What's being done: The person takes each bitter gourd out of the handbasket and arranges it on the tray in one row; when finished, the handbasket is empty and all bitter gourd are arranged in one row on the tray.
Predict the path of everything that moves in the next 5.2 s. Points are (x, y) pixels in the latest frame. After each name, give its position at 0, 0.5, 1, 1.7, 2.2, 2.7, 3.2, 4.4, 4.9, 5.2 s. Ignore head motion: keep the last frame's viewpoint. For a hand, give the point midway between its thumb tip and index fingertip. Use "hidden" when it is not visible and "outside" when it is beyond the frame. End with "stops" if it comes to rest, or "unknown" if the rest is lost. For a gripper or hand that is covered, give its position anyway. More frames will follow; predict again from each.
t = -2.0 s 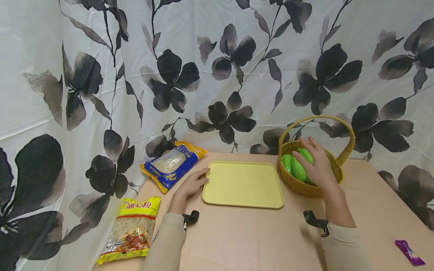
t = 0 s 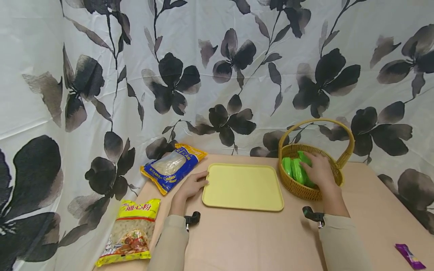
green bitter gourd: (306, 160) (306, 157) (306, 156) (299, 146) (290, 147) (266, 149) (245, 159) (221, 177) (218, 181) (217, 181)
right hand: (303, 157) (303, 159) (304, 158) (305, 146) (296, 146) (268, 151) (243, 160) (217, 179) (214, 182) (214, 182)

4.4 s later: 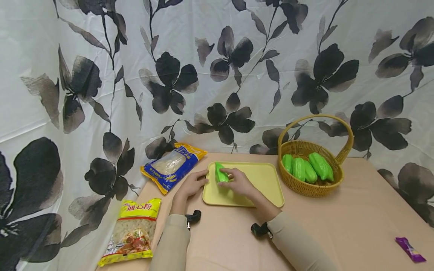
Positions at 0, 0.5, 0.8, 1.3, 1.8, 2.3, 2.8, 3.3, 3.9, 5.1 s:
right hand: (218, 177) (215, 180) (214, 181) (214, 181) (213, 182) (213, 182) (223, 171) (239, 160) (272, 147) (295, 151)

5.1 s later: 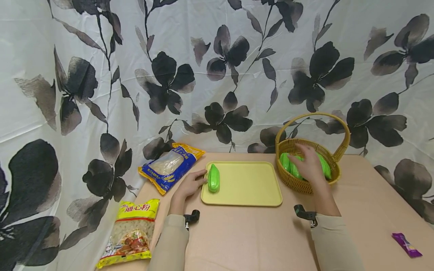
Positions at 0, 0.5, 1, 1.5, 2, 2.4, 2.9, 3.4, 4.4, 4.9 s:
green bitter gourd: (296, 167) (296, 166) (295, 166) (295, 166) (295, 166) (298, 164) (296, 149) (280, 148) (248, 162) (242, 165)
right hand: (293, 149) (293, 158) (292, 159) (292, 160) (292, 160) (294, 156) (295, 137) (278, 138) (244, 155) (236, 162)

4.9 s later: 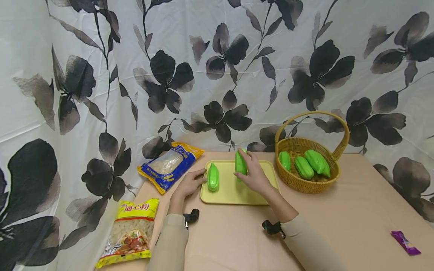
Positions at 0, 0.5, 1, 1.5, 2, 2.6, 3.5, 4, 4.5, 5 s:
green bitter gourd: (241, 164) (232, 171) (228, 176) (226, 178) stops
right hand: (235, 162) (226, 168) (222, 171) (222, 174) (221, 174) (221, 174) (241, 156) (256, 150) (284, 144) (301, 145)

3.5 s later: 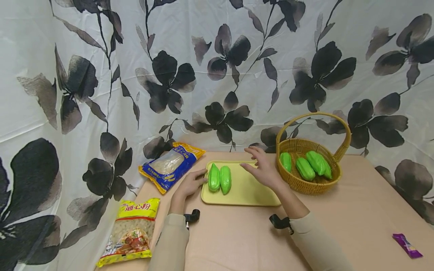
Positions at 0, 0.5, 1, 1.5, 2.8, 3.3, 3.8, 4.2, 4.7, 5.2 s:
green bitter gourd: (315, 163) (315, 163) (315, 163) (315, 163) (315, 162) (311, 168) (309, 169) (309, 168) (308, 164) (310, 160)
right hand: (242, 157) (257, 151) (285, 146) (302, 147) (309, 158) (309, 160) (306, 164) (306, 165) (307, 161) (309, 157)

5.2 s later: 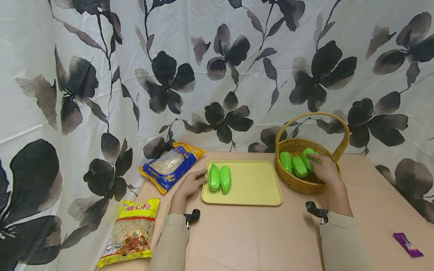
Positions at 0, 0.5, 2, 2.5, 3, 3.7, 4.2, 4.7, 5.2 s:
green bitter gourd: (309, 160) (306, 147) (254, 157) (247, 165) (243, 173) (238, 177) stops
right hand: (309, 156) (309, 144) (253, 155) (245, 163) (239, 170) (233, 175) (233, 175) (234, 172) (244, 158)

